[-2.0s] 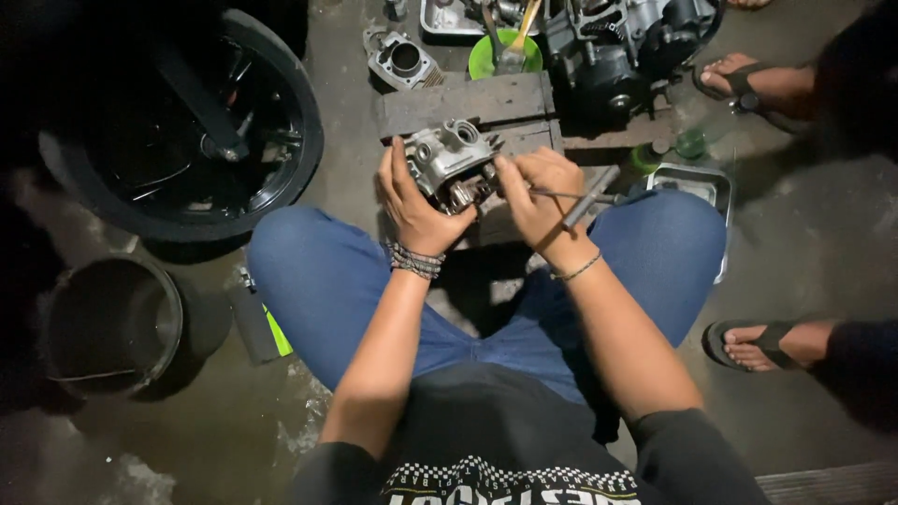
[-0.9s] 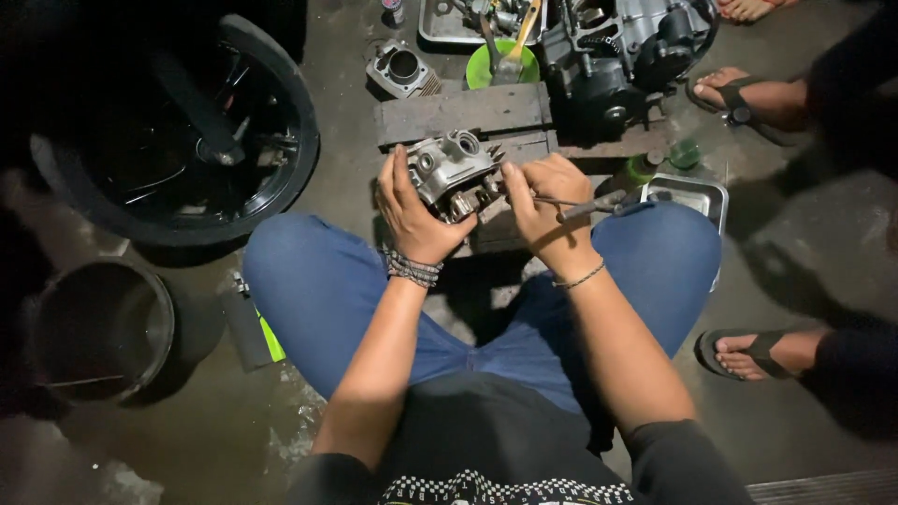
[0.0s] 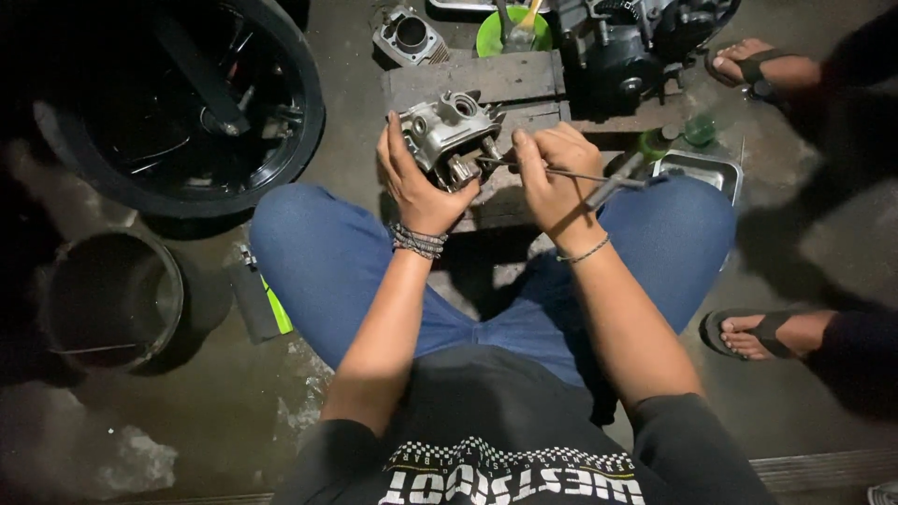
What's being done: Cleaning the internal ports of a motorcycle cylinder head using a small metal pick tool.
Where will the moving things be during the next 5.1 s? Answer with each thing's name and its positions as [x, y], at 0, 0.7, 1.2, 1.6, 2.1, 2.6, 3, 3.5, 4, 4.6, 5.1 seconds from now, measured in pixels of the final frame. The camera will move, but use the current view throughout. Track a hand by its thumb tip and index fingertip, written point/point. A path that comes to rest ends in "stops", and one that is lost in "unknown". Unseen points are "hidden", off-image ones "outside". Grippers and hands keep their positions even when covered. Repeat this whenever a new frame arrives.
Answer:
silver motorcycle cylinder head: [452, 136] [459, 140] [459, 142] [460, 142] [453, 138] [468, 148] [463, 141] [465, 142] [463, 138] [458, 134] [459, 128]
metal T-handle pick tool: [564, 173] [561, 174] [559, 166] [558, 169] [557, 161] [559, 170] [561, 163] [566, 170] [544, 172] [552, 185] [544, 182]
left hand: [472, 174]/[395, 117] [473, 177]/[405, 116] [474, 179]/[405, 116] [477, 180]/[406, 117] [471, 176]/[398, 119] [482, 179]/[421, 120] [481, 177]/[415, 118] [481, 178]/[416, 118] [481, 175]/[415, 111] [479, 174]/[402, 112] [473, 169]/[406, 104]
right hand: [520, 129]/[532, 177] [513, 132]/[525, 176] [516, 129]/[528, 180] [515, 128]/[525, 178] [521, 128]/[507, 167] [518, 124]/[524, 178] [522, 124]/[532, 173] [519, 128]/[529, 172] [507, 137]/[523, 159] [508, 134]/[526, 160] [499, 126]/[515, 155]

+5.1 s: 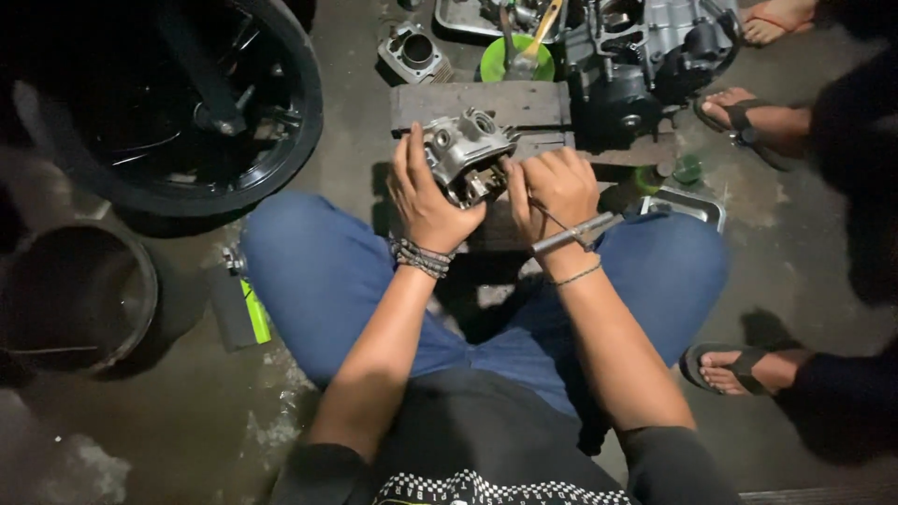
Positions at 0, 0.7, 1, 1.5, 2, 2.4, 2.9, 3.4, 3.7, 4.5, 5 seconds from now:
left hand: [475, 195]/[418, 126] [476, 198]/[419, 121] [476, 194]/[420, 119] [484, 183]/[410, 115] [493, 166]/[414, 114] [483, 178]/[416, 112] [496, 167]/[407, 113] [488, 180]/[406, 109] [483, 183]/[405, 110] [483, 181]/[413, 109] [486, 175]/[414, 105]
right hand: [511, 157]/[524, 187] [521, 160]/[528, 191] [515, 162]/[522, 186] [512, 166]/[516, 182] [516, 156]/[516, 154] [513, 156]/[513, 160] [519, 160]/[515, 160] [516, 161]/[515, 174] [512, 154]/[511, 166] [506, 148]/[510, 164] [516, 149]/[514, 155]

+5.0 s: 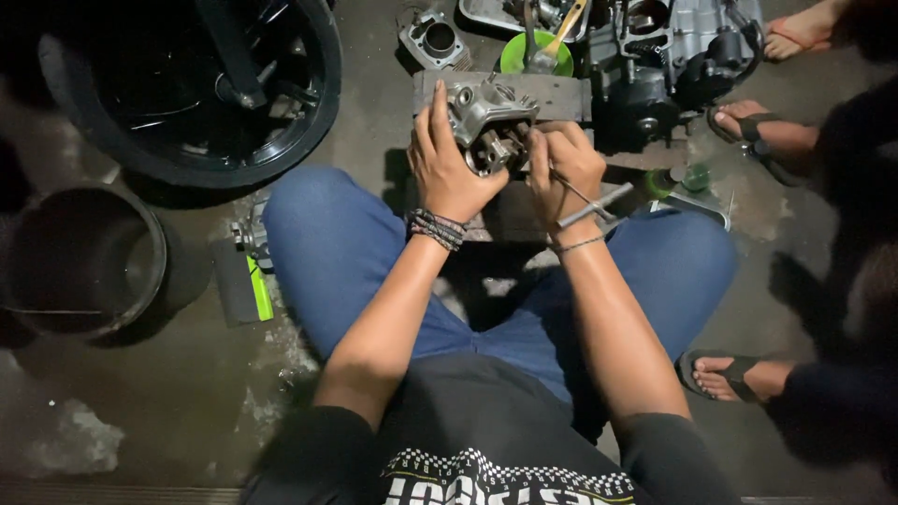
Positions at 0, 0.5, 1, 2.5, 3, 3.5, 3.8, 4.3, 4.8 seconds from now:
silver motorcycle cylinder head: [492, 126] [491, 125] [494, 128] [500, 138] [501, 138] [501, 139] [503, 143] [496, 146] [489, 145]
metal T-handle pick tool: [568, 185] [571, 191] [562, 186] [586, 192] [578, 182] [582, 183] [594, 184] [586, 176] [593, 182]
left hand: [501, 163]/[439, 86] [500, 162]/[434, 87] [505, 161]/[442, 89] [508, 178]/[456, 95] [505, 179]/[463, 95] [505, 184]/[464, 96] [506, 185]/[460, 100] [499, 189]/[460, 105] [492, 189]/[447, 103]
right hand: [536, 135]/[533, 140] [542, 138]/[535, 141] [527, 134]/[529, 140] [551, 142]/[550, 160] [544, 140]/[549, 159] [544, 141]/[550, 161] [560, 142]/[563, 166] [558, 138]/[555, 181] [560, 139]/[552, 187]

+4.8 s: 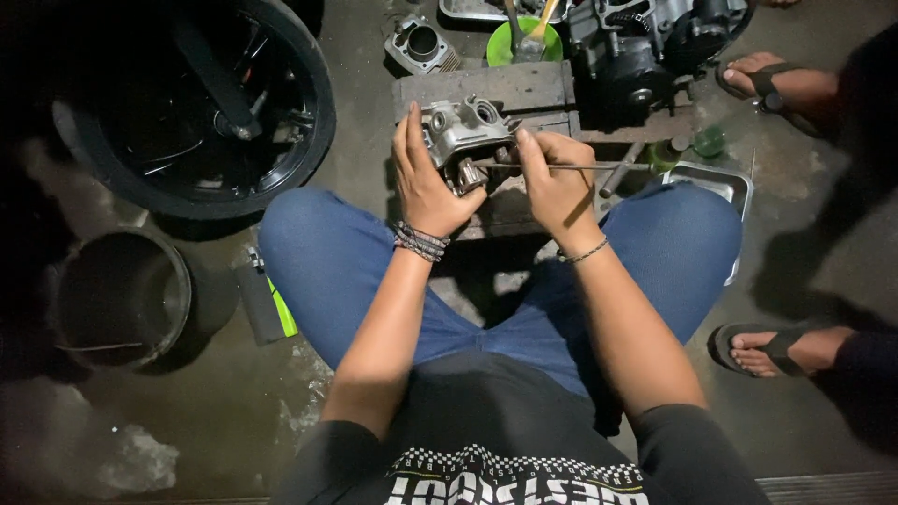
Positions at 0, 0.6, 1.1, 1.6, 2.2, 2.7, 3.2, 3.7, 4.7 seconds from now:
metal T-handle pick tool: [568, 167] [570, 164] [569, 165] [545, 161] [565, 166] [551, 191] stops
left hand: [479, 184]/[416, 107] [484, 190]/[434, 111] [481, 185]/[424, 107] [480, 188]/[420, 110] [479, 184]/[417, 109] [482, 183]/[425, 109] [482, 183]/[427, 108] [483, 186]/[427, 108] [482, 181]/[419, 106]
right hand: [528, 128]/[529, 177] [533, 132]/[524, 170] [528, 126]/[520, 177] [516, 129]/[501, 160] [528, 124]/[531, 170] [516, 139]/[530, 175] stops

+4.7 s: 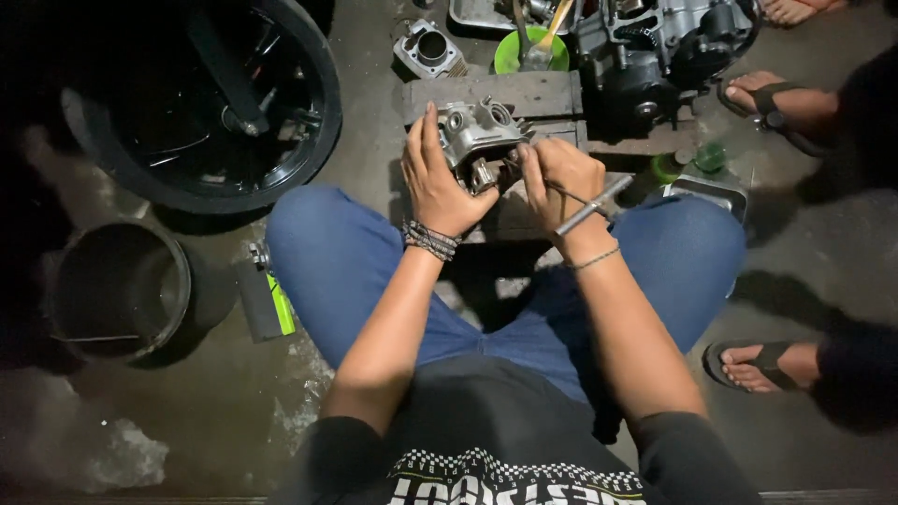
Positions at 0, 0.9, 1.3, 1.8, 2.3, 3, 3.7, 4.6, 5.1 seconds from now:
silver motorcycle cylinder head: [481, 142] [481, 138] [486, 139] [486, 142] [476, 140] [472, 145] [480, 151] [476, 132] [485, 124]
metal T-handle pick tool: [565, 194] [551, 194] [554, 176] [569, 191] [573, 203] [561, 199] [575, 178] [582, 187] [572, 177]
left hand: [490, 183]/[433, 106] [486, 180]/[431, 105] [491, 177]/[439, 105] [492, 185]/[436, 106] [488, 183]/[422, 110] [483, 181]/[420, 117] [494, 189]/[430, 123] [485, 169]/[420, 95] [491, 156]/[431, 74]
right hand: [522, 140]/[540, 178] [517, 137]/[531, 173] [518, 137]/[527, 156] [524, 142]/[537, 176] [524, 145]/[528, 174] [518, 143]/[522, 168] [532, 135]/[534, 162] [537, 139]/[536, 167] [535, 127]/[543, 150]

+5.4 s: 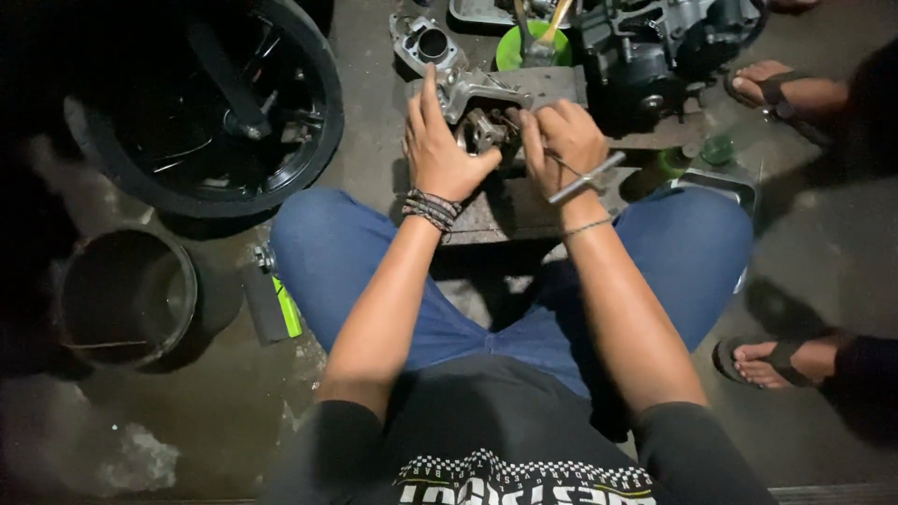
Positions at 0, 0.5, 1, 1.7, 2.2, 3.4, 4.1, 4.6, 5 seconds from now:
silver motorcycle cylinder head: [483, 114] [487, 113] [489, 114] [491, 116] [492, 115] [483, 131] [497, 176] [499, 192] [497, 194]
metal T-handle pick tool: [564, 164] [565, 168] [569, 153] [577, 143] [576, 149] [614, 161] [623, 162] [581, 157] [579, 156]
left hand: [490, 146]/[430, 66] [497, 146]/[431, 65] [500, 148]/[434, 67] [503, 157]/[444, 68] [501, 157]/[446, 67] [489, 166]/[436, 81] [485, 196]/[487, 110] [491, 212]/[504, 141] [490, 211]/[504, 140]
right hand: [527, 113]/[536, 130] [530, 115]/[536, 128] [532, 107]/[538, 130] [534, 108]/[544, 132] [532, 111]/[544, 134] [611, 113]/[574, 125] [581, 120]/[568, 144] [538, 143]/[549, 173] [536, 142]/[553, 173]

